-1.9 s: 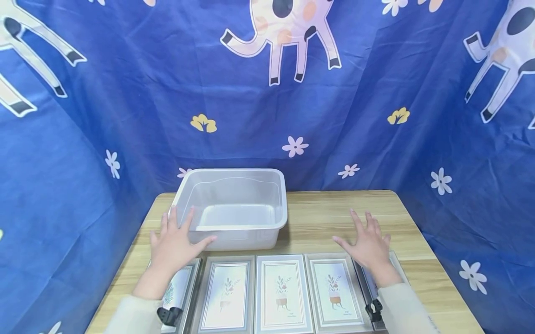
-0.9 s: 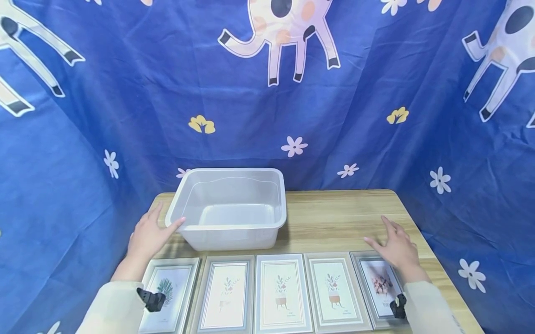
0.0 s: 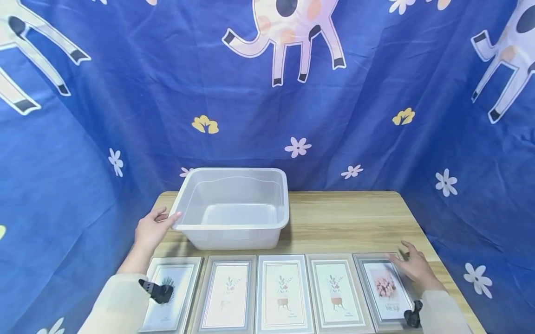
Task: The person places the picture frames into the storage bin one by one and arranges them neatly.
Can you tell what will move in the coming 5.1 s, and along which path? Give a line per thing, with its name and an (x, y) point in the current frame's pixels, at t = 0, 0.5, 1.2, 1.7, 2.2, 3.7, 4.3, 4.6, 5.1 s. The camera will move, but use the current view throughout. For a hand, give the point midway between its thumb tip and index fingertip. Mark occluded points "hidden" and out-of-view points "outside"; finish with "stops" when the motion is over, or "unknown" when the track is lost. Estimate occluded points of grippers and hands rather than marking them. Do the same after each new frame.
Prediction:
gray picture frame with pink flower print: (387, 290) (387, 290) (388, 291) (388, 290) (391, 292) (407, 281) (401, 260) (392, 246) (377, 222)
right hand: (384, 248) (382, 256) (384, 258) (387, 259) (390, 257) (407, 238) (407, 223) (400, 214) (388, 199)

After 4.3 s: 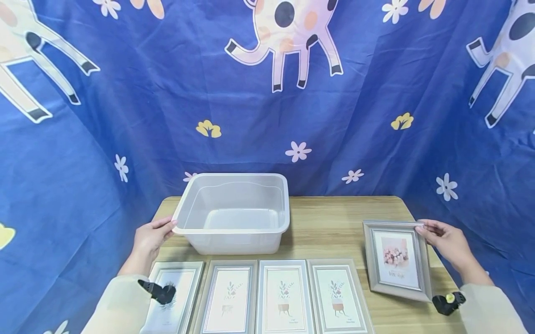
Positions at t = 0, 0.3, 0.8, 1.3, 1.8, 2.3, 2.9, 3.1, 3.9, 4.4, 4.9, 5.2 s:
gray picture frame with pink flower print: (396, 259) (387, 244) (371, 219) (352, 199) (332, 185) (314, 175) (292, 172) (286, 175) (279, 189) (277, 194) stops
right hand: (407, 226) (400, 217) (386, 201) (367, 186) (349, 174) (329, 163) (303, 159) (295, 163) (277, 182) (269, 191) (268, 197) (267, 200)

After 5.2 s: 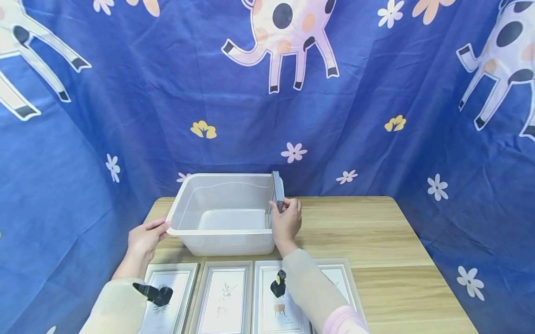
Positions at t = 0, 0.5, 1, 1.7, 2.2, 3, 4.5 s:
right hand: (263, 201) (263, 206) (262, 212) (262, 211) (263, 212) (291, 222) (329, 253)

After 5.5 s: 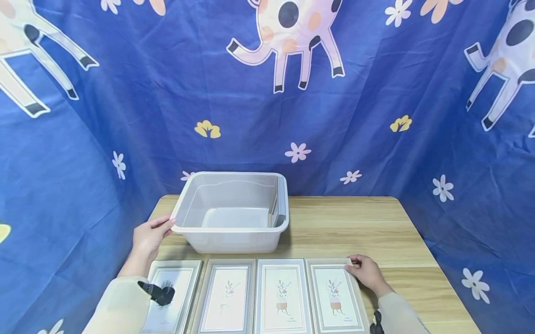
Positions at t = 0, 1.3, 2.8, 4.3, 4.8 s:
beige picture frame with potted plant print: (334, 297) (338, 291) (351, 252) (303, 176) (279, 169)
right hand: (334, 265) (334, 253) (361, 217) (334, 166) (303, 167)

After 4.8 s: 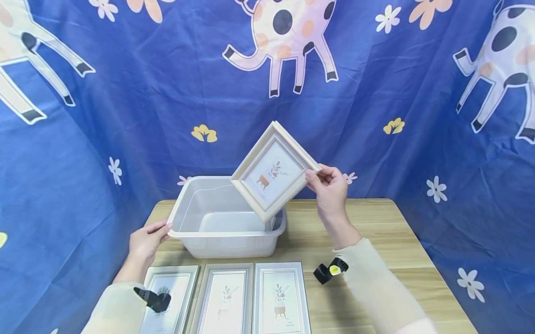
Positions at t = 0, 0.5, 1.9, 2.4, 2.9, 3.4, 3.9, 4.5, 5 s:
beige picture frame with potted plant print: (274, 172) (264, 178) (259, 198) (263, 202) (267, 205) stops
right hand: (298, 170) (275, 179) (249, 209) (249, 213) (251, 219) (253, 218) stops

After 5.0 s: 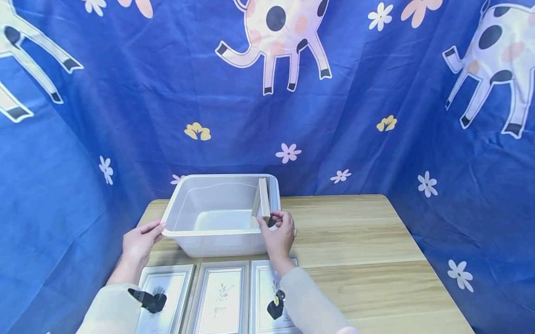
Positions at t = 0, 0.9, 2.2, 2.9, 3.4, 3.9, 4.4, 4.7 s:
right hand: (251, 216) (265, 233) (280, 264) (281, 269) (283, 270) (283, 269) (285, 267) (287, 262)

